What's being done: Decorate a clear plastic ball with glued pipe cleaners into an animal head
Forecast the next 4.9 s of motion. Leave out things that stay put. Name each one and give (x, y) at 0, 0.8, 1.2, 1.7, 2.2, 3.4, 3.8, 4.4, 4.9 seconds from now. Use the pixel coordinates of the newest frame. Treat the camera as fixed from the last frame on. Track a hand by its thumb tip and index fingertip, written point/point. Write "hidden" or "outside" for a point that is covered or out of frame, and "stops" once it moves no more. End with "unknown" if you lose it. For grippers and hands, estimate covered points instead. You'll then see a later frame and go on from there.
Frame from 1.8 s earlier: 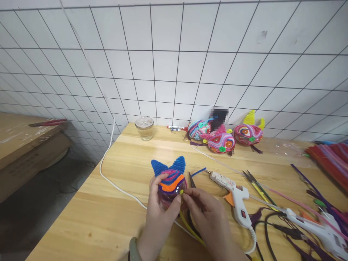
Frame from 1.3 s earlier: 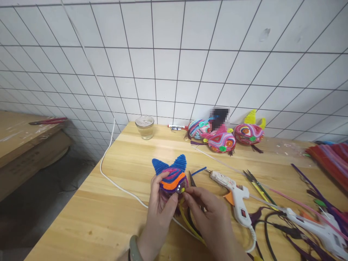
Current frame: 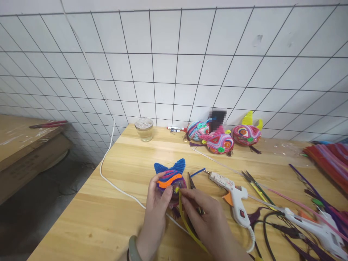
clear ball wrapped in colorful pipe cleaners with blue ears: (171, 188) (174, 190) (174, 199) (180, 203) (184, 205) (193, 210) (192, 213) (191, 214) (194, 215)
yellow pipe cleaner: (186, 225) (185, 230) (181, 237) (181, 239) (183, 244) (177, 231) (179, 220) (173, 213) (146, 201)
left hand: (170, 184)/(166, 175) (165, 179)/(169, 175) (169, 182)/(177, 177) (180, 191)/(184, 179) (195, 235)/(188, 183) (185, 220)/(193, 187) (189, 234)/(194, 189) unknown
right hand: (184, 198)/(177, 195) (184, 196)/(177, 197) (189, 201)/(185, 201) (192, 205)/(186, 209) (195, 207)/(191, 213) (200, 203)/(198, 205) (200, 207)/(201, 208) (199, 217)/(200, 220) (199, 216)/(200, 218)

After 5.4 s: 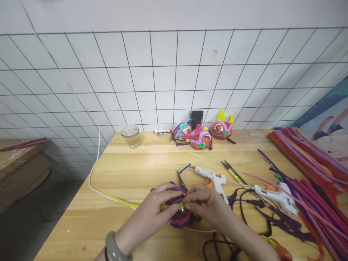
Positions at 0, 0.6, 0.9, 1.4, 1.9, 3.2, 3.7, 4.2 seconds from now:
clear ball wrapped in colorful pipe cleaners with blue ears: (179, 208) (178, 205) (178, 206) (178, 209) (179, 215) (175, 207) (168, 191) (160, 187)
yellow pipe cleaner: (129, 205) (133, 218) (134, 218) (186, 229) (193, 242) (192, 217) hidden hidden
left hand: (178, 206)/(185, 195) (180, 212)/(182, 200) (179, 215)/(182, 201) (178, 218)/(179, 205) (182, 203)/(180, 192) (179, 224)/(179, 189) (174, 204)/(166, 177) (160, 200)/(155, 174)
right hand: (184, 205)/(180, 207) (198, 219)/(180, 207) (199, 218)/(182, 205) (191, 229)/(186, 202) (189, 229)/(183, 202) (193, 225)/(190, 194) unknown

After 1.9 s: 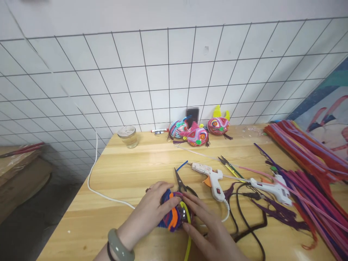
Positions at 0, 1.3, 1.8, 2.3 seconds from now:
clear ball wrapped in colorful pipe cleaners with blue ears: (175, 211) (170, 203) (164, 188) (156, 185)
yellow pipe cleaner: (189, 236) (187, 212) hidden hidden
left hand: (178, 198)/(176, 189) (174, 218)/(174, 186) (170, 200)/(162, 174) (157, 197)/(151, 172)
right hand: (186, 223)/(180, 198) (189, 219)/(185, 190) unknown

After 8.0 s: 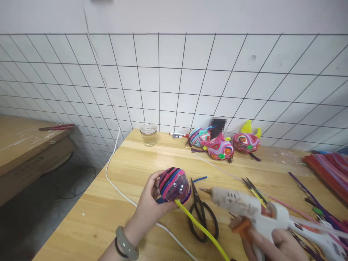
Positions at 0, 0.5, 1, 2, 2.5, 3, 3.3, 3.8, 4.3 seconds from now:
yellow pipe cleaner: (204, 231) (204, 229) (194, 218) (184, 203) (185, 200) (184, 198) stops
left hand: (180, 203)/(166, 173) (181, 201)/(167, 173) (186, 206)/(171, 176) (184, 207)/(172, 176) (181, 198)/(172, 176) (179, 195)/(170, 176) (179, 195)/(169, 176) (178, 192)/(169, 178) (177, 189)/(169, 177)

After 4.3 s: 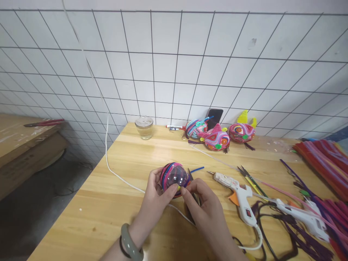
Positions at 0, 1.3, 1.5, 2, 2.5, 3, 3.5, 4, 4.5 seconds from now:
clear ball wrapped in colorful pipe cleaners with blue ears: (174, 179) (177, 179) (177, 178) (179, 178) (183, 178) (183, 179) (195, 177) stops
yellow pipe cleaner: (179, 188) (180, 186) (180, 186) (185, 184) (210, 221) (217, 230) (213, 220) stops
left hand: (175, 180)/(167, 169) (160, 174)/(170, 167) (155, 168)/(171, 166) (152, 167)/(170, 168) (152, 168)/(174, 169) (153, 167)/(174, 170) (165, 172)/(168, 186) (173, 179)/(172, 185) (178, 184)/(173, 180)
right hand: (184, 188)/(185, 198) (185, 184)/(186, 196) (185, 185)/(186, 196) (189, 182)/(191, 192) (195, 179)/(194, 167) (192, 181)/(189, 168) (203, 174)/(198, 164) stops

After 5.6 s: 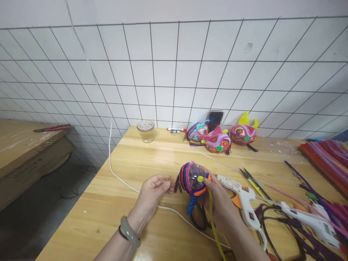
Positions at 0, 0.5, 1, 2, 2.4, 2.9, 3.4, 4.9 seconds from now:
clear ball wrapped in colorful pipe cleaners with blue ears: (194, 179) (187, 183) (184, 187) (182, 190) (182, 189) (181, 189) (180, 191) (171, 182)
yellow pipe cleaner: (213, 223) (210, 230) (210, 234) (215, 244) (214, 242) (213, 242) (217, 247) (176, 187)
left hand: (174, 183)/(170, 179) (165, 173)/(165, 185) (162, 174)/(162, 189) (169, 179)/(176, 170) (157, 171)/(160, 183) (178, 184)/(174, 170) (180, 197)/(175, 172) (174, 182)/(173, 171)
right hand: (201, 176)/(198, 164) (194, 182)/(194, 170) (188, 187)/(189, 172) (184, 193)/(186, 175) (185, 192)/(187, 175) (184, 192)/(186, 175) (183, 198)/(183, 177) (186, 200)/(176, 190)

